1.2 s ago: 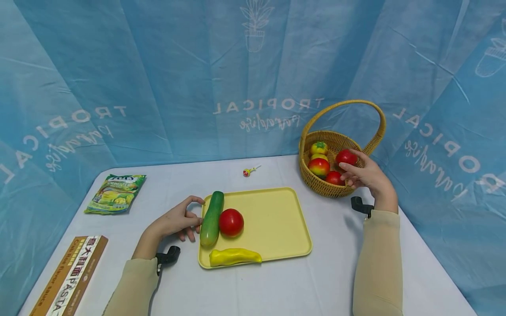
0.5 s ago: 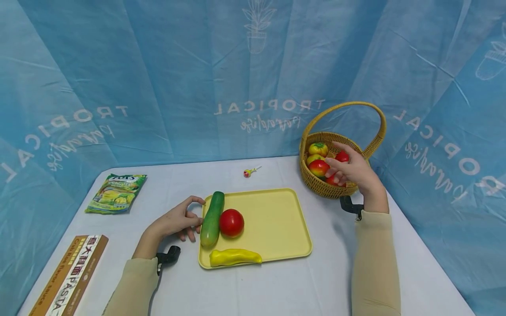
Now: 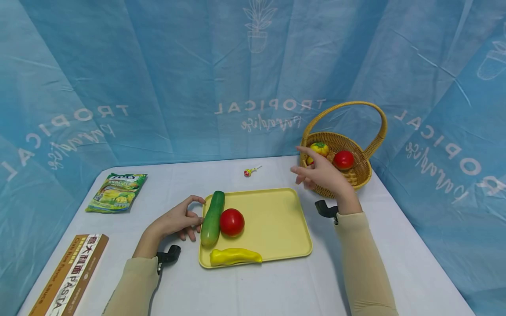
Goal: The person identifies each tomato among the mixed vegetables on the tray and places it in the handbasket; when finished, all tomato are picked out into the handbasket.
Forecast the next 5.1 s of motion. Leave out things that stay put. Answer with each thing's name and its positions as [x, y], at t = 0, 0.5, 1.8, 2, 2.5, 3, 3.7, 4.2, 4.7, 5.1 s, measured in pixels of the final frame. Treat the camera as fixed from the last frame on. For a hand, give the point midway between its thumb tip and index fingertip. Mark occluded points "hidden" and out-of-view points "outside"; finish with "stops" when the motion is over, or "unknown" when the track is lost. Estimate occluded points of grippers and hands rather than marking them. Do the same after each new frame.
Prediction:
red tomato: [232, 222] [232, 222] [232, 222] [232, 222] [232, 224] [235, 220] [253, 195] [283, 172] [323, 160] [340, 161]
right hand: [287, 157] [249, 183] [226, 219] [226, 221] [226, 223] [229, 219] [248, 194] [279, 171] [318, 157] [336, 157]

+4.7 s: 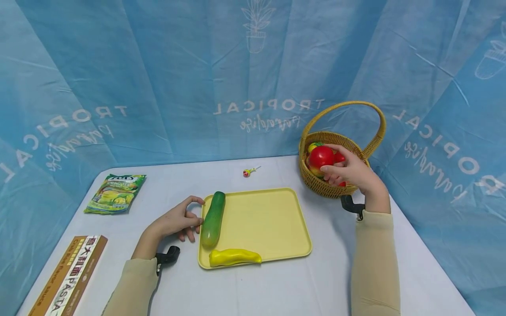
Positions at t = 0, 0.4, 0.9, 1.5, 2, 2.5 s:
red tomato: [322, 160] [339, 161] [342, 163] stops
right hand: [317, 157] [335, 157] [338, 159] [338, 161] [339, 160] [339, 155]

